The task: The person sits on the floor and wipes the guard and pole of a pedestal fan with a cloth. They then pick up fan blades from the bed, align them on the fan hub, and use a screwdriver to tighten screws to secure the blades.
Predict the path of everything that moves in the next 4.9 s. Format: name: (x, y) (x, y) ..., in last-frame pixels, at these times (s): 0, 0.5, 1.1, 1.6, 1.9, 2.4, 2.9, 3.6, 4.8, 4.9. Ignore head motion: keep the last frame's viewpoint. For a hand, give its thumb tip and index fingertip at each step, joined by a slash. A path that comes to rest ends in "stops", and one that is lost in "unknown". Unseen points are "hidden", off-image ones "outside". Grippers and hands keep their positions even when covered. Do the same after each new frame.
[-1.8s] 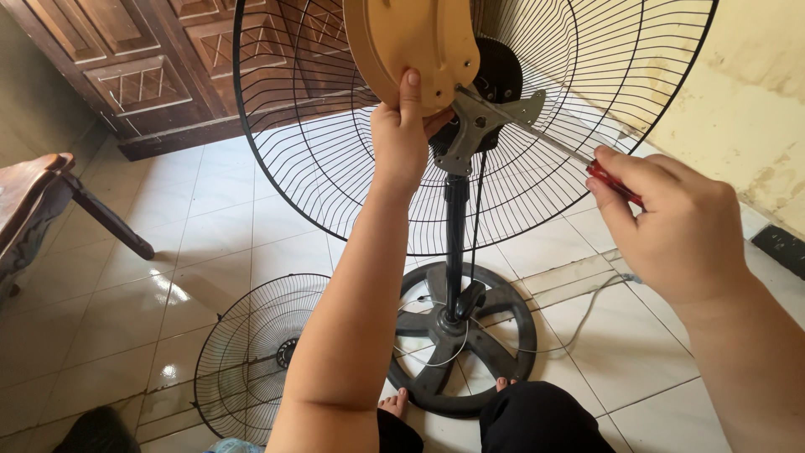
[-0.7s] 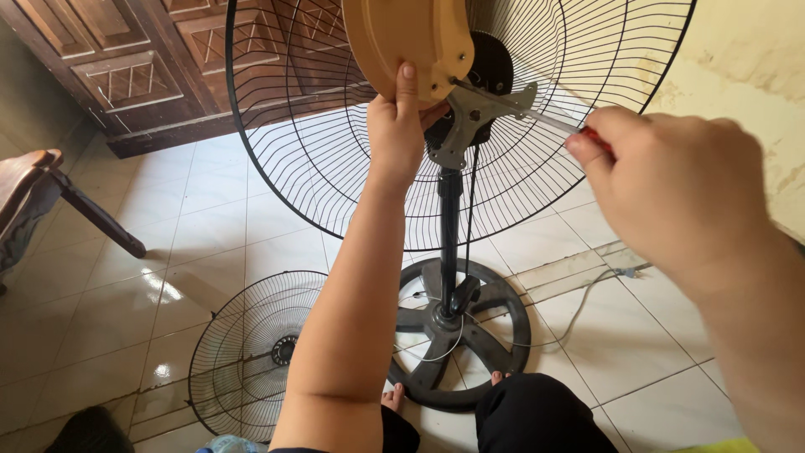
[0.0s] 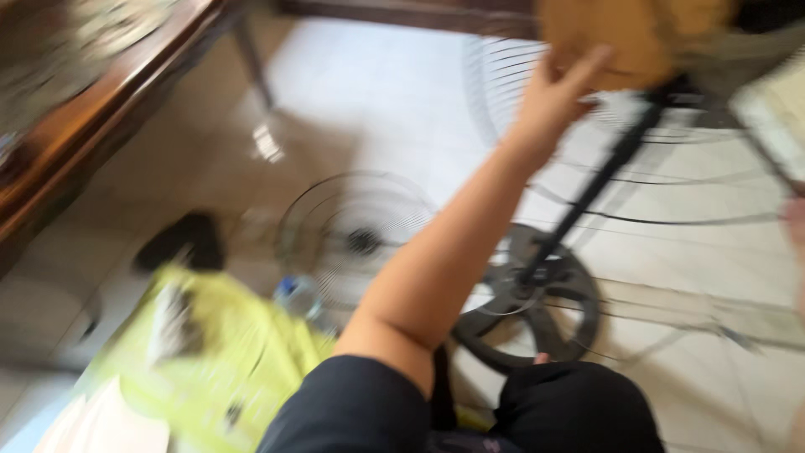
red-handled screwdriver: hidden hidden (268, 347) (236, 449) outside (231, 419) (245, 344) (323, 250) (411, 212) (424, 206)
bronze crescent fan blade: (623, 38) hidden hidden hidden hidden hidden hidden hidden (666, 149) (666, 149)
bronze crescent fan blade: hidden (104, 452) (104, 452) (102, 452) (101, 450) (108, 446) (121, 449) (236, 260) (344, 219) (357, 218)
left hand: (602, 55)/(583, 42) (459, 185)/(468, 165) outside outside outside outside (176, 451)/(172, 443) (282, 331)/(281, 308) (361, 304)/(364, 278) (372, 299)/(383, 278)

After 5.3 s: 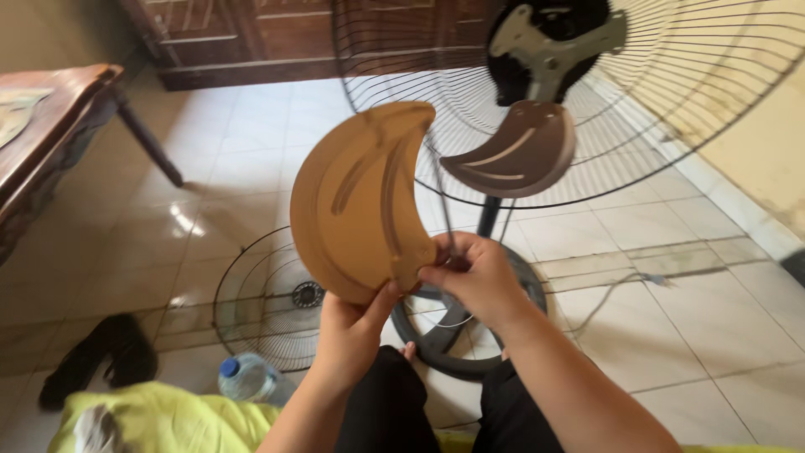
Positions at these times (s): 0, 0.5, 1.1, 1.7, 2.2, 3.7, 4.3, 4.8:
red-handled screwdriver: (444, 208) (538, 160) outside outside outside outside (673, 21) (640, 93)
bronze crescent fan blade: (518, 154) (518, 154) (537, 155) (611, 122) (696, 36) stops
bronze crescent fan blade: (358, 201) (465, 153) (772, 42) outside outside outside outside outside
three-armed metal fan hub: (551, 59) (551, 59) (512, 36) (542, 77) (545, 73) stops
left hand: (391, 285)/(395, 268) (481, 250)/(487, 221) (623, 28)/outside (551, 23)/outside (540, 38)/(550, 19) (542, 27)/(541, 28) stops
right hand: (424, 273)/(423, 253) (503, 236)/(503, 216) (693, 161)/(699, 137) (615, 60)/(635, 31) (570, 25)/(597, 4) (559, 19)/(591, 2) (635, 78)/(644, 56) (667, 141)/(680, 111)

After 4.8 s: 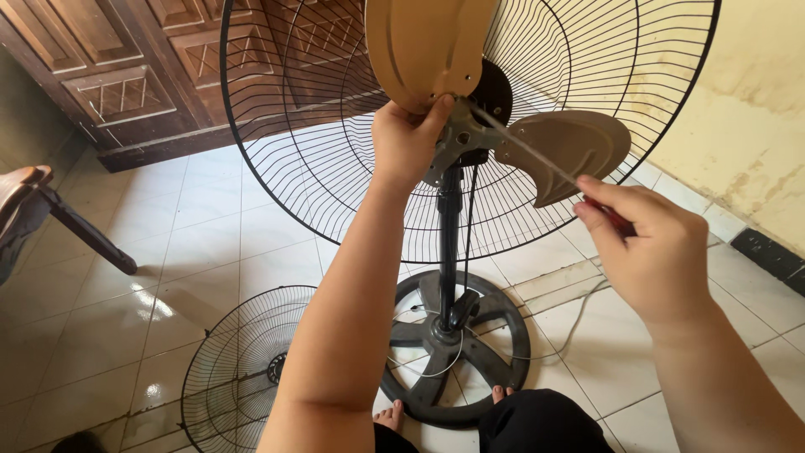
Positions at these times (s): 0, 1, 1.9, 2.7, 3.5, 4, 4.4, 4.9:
red-handled screwdriver: (547, 164) (538, 144) (532, 147) (532, 159) (533, 168) (541, 160) (544, 163) (547, 163)
left hand: (448, 100)/(444, 103) (450, 99)/(448, 102) (432, 101)/(430, 87) (424, 105)/(421, 96) stops
right hand: (581, 206)/(586, 178) (592, 183)/(570, 154) (570, 196)/(577, 180) (576, 205)/(578, 184) (576, 218)/(605, 192) (579, 209)/(620, 169) (586, 208)/(629, 169) (565, 208)/(612, 195)

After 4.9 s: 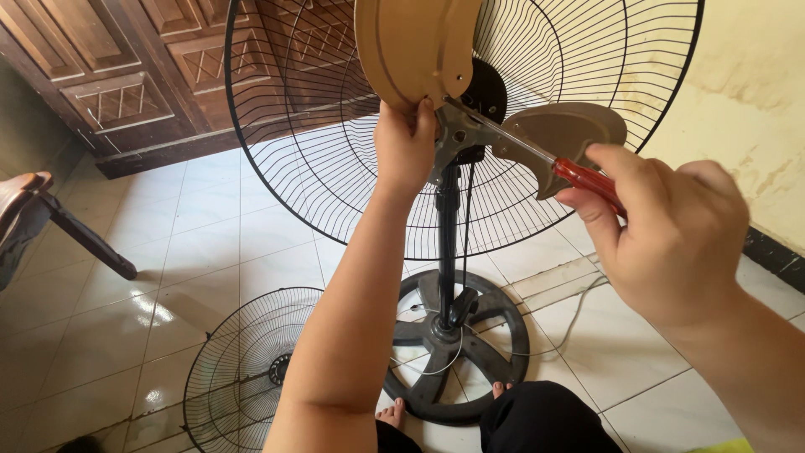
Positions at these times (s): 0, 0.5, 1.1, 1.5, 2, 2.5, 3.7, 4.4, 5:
red-handled screwdriver: (541, 154) (541, 148) (553, 125) (536, 142) (529, 155) (534, 142) (538, 141) (540, 135) (534, 141)
bronze crescent fan blade: (415, 44) (419, 40) (427, 37) (408, 43) (410, 48) (409, 47) (410, 45) (415, 45) (398, 51)
right hand: (559, 196)/(603, 182) (591, 188)/(604, 170) (593, 164)/(625, 142) (562, 190)/(590, 163) (557, 211)/(594, 174) (573, 182)/(602, 153) (567, 193)/(610, 163) (581, 175)/(585, 141) (576, 173)/(588, 182)

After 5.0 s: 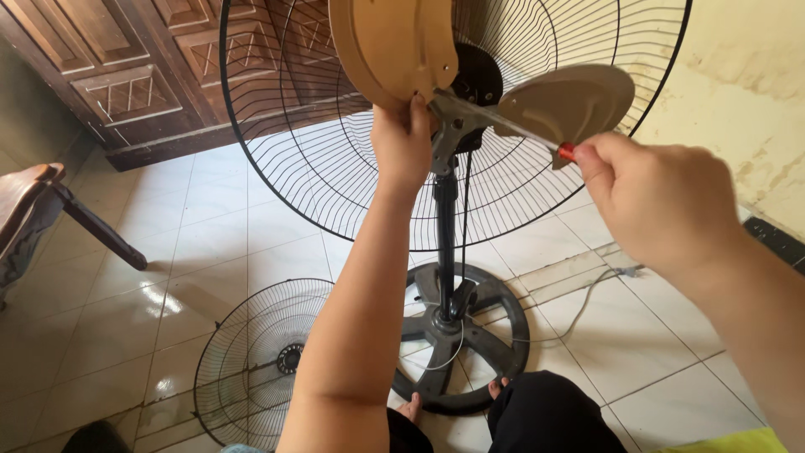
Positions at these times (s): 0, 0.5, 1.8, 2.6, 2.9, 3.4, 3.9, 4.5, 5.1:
red-handled screwdriver: (532, 136) (531, 136) (524, 142) (520, 145) (515, 144) (561, 188) (451, 239) outside outside
bronze crescent fan blade: (394, 43) (420, 38) (418, 36) (420, 42) (414, 41) (484, 26) (484, 26) hidden hidden
left hand: (419, 96)/(413, 85) (430, 96)/(422, 81) (426, 93)/(424, 86) (423, 93)/(428, 83) (421, 98)/(426, 90) (390, 101)/(382, 86) (225, 281)/(237, 283) outside outside
right hand: (574, 169)/(587, 178) (579, 174)/(583, 156) (543, 168)/(560, 170) (539, 179)/(556, 172) (535, 180)/(553, 174) (592, 225)/(599, 201) (473, 261)/(471, 241) outside outside

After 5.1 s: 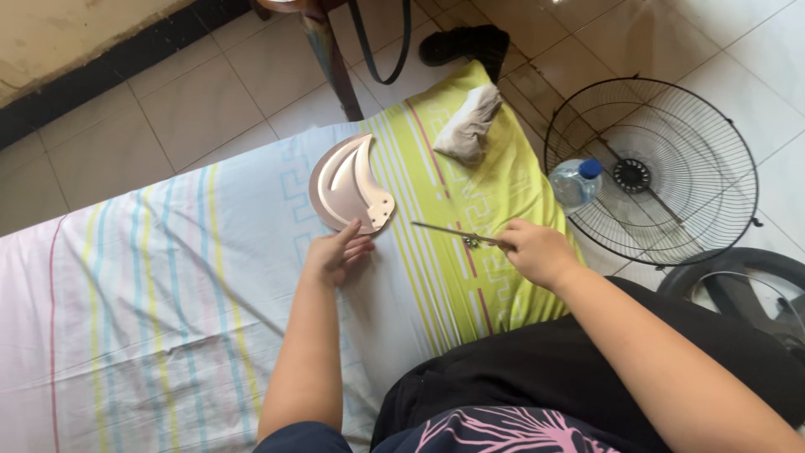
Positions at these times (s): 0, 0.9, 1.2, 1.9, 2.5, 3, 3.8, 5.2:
red-handled screwdriver: (470, 235) (462, 224) (566, 192) outside outside outside outside outside
bronze crescent fan blade: (348, 186) (370, 142) (419, 99) (771, 160) outside outside outside outside
left hand: (360, 217)/(363, 232) (394, 192)/(401, 177) (445, 172)/(454, 156) (730, 271)/(751, 259) (783, 286)/outside (800, 310)/outside outside outside
right hand: (505, 249)/(493, 244) (489, 248)/(487, 244) (543, 214)/(537, 212) (763, 281)/(764, 269) outside outside outside outside

